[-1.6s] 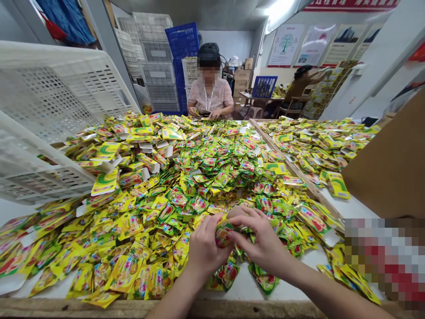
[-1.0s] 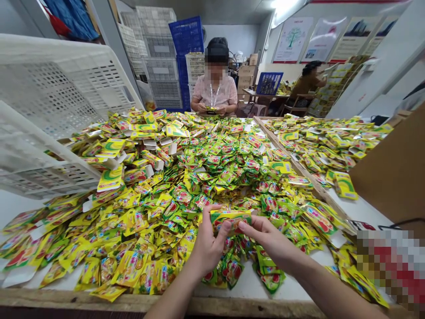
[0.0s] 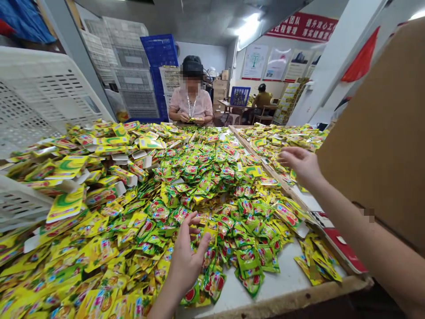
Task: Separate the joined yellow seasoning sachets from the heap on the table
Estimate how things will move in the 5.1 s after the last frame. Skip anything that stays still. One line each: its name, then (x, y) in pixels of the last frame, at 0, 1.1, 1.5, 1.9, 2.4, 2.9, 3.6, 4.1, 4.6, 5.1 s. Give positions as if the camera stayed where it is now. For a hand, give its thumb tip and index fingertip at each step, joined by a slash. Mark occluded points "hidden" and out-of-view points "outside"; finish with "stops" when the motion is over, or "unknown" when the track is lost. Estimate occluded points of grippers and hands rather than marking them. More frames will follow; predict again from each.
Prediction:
small yellow-green printed carton: (66, 204) (66, 204) (66, 204) (66, 204) (59, 187) (208, 215) (211, 235) (204, 234) stops
bunch of yellow and green sachets: hidden (250, 195) (218, 213) (211, 230) (217, 231) (215, 235) (224, 213) (220, 216) (221, 218) (217, 218)
left hand: (206, 233)/(197, 215) (203, 219)/(201, 210) (212, 210)/(208, 205) (211, 227)/(210, 222) (65, 202)/(72, 199) (211, 227)/(201, 206) (218, 238)/(208, 219) (211, 235)/(200, 218) (213, 237)/(204, 221) (211, 236)/(205, 218)
right hand: (280, 149)/(281, 148) (246, 198)/(247, 198) (229, 215)/(228, 201) (213, 233)/(210, 234) (212, 237)/(210, 230) (211, 243)/(205, 234) (227, 219)/(223, 211) (219, 220)/(214, 216) (215, 223)/(210, 221) (214, 219)/(211, 210)

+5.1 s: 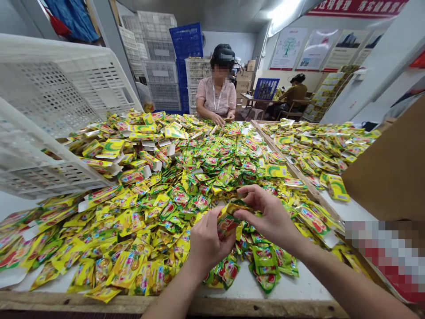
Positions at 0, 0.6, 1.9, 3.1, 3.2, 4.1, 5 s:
small yellow-green printed carton: (226, 224) (226, 223) (341, 131) hidden hidden hidden hidden
small yellow-green printed carton: hidden hidden hidden hidden hidden (135, 161) (228, 226)
bunch of yellow and green sachets: hidden hidden hidden (226, 215) (230, 218) (242, 209) (251, 216)
left hand: (230, 226)/(225, 208) (233, 232)/(225, 211) (217, 209)/(212, 201) (221, 209)/(213, 215) (226, 213)/(219, 220) (141, 167)/(143, 165) (228, 231)/(223, 216)
right hand: (235, 210)/(233, 201) (227, 227)/(227, 241) (347, 136)/(328, 137) (236, 204)/(239, 210) (236, 205)/(234, 214) (244, 204)/(242, 203) (243, 221)/(244, 215)

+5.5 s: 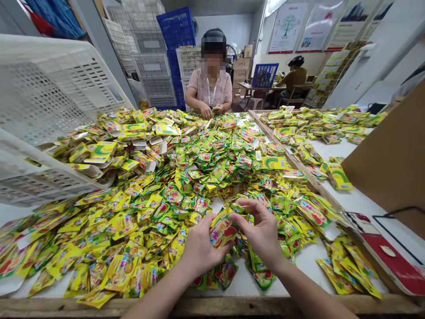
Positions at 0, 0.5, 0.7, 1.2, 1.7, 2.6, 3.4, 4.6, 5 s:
small yellow-green printed carton: (222, 230) (217, 222) (220, 225) (216, 219) (318, 135) hidden hidden hidden hidden
small yellow-green printed carton: (101, 152) (101, 152) (101, 152) (101, 152) (101, 152) (101, 152) (101, 152) (91, 153) (111, 153)
bunch of yellow and green sachets: hidden hidden hidden hidden hidden hidden (260, 189) (229, 211) (226, 220)
left hand: (230, 240)/(220, 221) (226, 230)/(215, 216) (224, 234)/(217, 218) (211, 216)/(207, 211) (190, 209)/(181, 195) (199, 205)/(199, 205) (241, 216)/(240, 212) (118, 157)/(111, 152) (116, 150)/(120, 158)
right hand: (232, 212)/(236, 204) (227, 217)/(226, 211) (216, 237)/(220, 234) (219, 223)/(219, 223) (326, 141)/(340, 136) (252, 187)/(253, 183) (256, 195)/(257, 181) (225, 212)/(227, 207) (221, 221)/(219, 217)

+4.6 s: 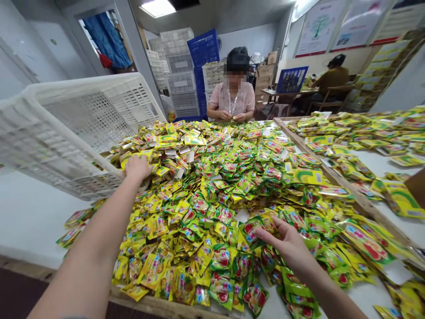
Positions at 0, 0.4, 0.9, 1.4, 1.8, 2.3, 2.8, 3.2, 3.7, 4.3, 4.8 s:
small yellow-green printed carton: (136, 160) (153, 162) (246, 223) (247, 241) (242, 236) (242, 240) (238, 235) (242, 241) stops
bunch of yellow and green sachets: (258, 227) (255, 237) (258, 244) (282, 230) (278, 228) (261, 228) (266, 222) (261, 229) (252, 220) (256, 223) hidden
left hand: (154, 165)/(150, 160) (156, 159)/(158, 166) (241, 224)/(224, 197) (252, 246)/(243, 221) (247, 244)/(240, 219) (248, 249)/(242, 223) (246, 243)/(235, 218) (246, 246)/(244, 225) (246, 242)/(240, 221) (246, 246)/(244, 221) (242, 247)/(246, 226)
right hand: (254, 228)/(254, 221) (250, 237)/(246, 231) (252, 248)/(244, 239) (279, 235)/(280, 222) (269, 235)/(269, 221) (261, 233)/(258, 221) (264, 226)/(264, 218) (261, 234)/(251, 230) (251, 227)/(245, 223) (253, 231)/(244, 228) (241, 233)/(239, 243)

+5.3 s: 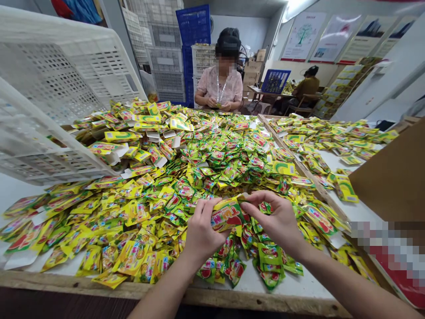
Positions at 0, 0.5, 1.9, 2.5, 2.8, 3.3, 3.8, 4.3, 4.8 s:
small yellow-green printed carton: (228, 214) (229, 217) (233, 215) (273, 190) hidden hidden hidden hidden hidden
bunch of yellow and green sachets: hidden hidden hidden hidden hidden (258, 180) (255, 194) (251, 225) (261, 218)
left hand: (227, 222)/(222, 202) (229, 223)/(225, 205) (233, 217)/(224, 208) (237, 220)/(223, 195) (209, 198)/(197, 187) (219, 206)/(220, 203) (248, 211)/(241, 193) (249, 228)/(247, 226) (214, 202)/(209, 197)
right hand: (242, 202)/(243, 201) (233, 225)/(232, 227) (239, 219)/(228, 221) (278, 189)/(279, 189) (288, 161)/(286, 161) (256, 185)/(258, 180) (264, 193)/(253, 191) (255, 228)/(251, 229) (253, 223)/(248, 218)

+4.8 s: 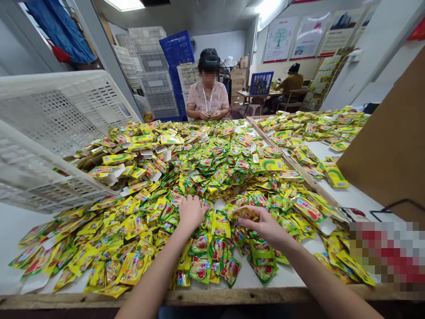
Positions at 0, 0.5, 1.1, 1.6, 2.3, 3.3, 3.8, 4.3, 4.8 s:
small yellow-green printed carton: hidden hidden (139, 173) (199, 207) (217, 209) (221, 220) (221, 211) (223, 220) (227, 216)
bunch of yellow and green sachets: (244, 214) (224, 219) (233, 229) (235, 227) (240, 238) (224, 205) hidden hidden hidden
left hand: (207, 206)/(202, 202) (226, 228)/(225, 203) (149, 184)/(150, 180) (180, 196)/(190, 192) (228, 216)/(215, 206) (225, 225)/(217, 207) (227, 222)/(213, 200) (231, 231)/(220, 210) (225, 220)/(221, 211)
right hand: (235, 219)/(235, 215) (230, 213)/(230, 222) (228, 228)/(230, 228) (234, 227)/(226, 227) (241, 240)/(234, 241) (223, 206)/(227, 206) (224, 212)/(226, 211) (224, 222)/(218, 222) (235, 219)/(238, 207)

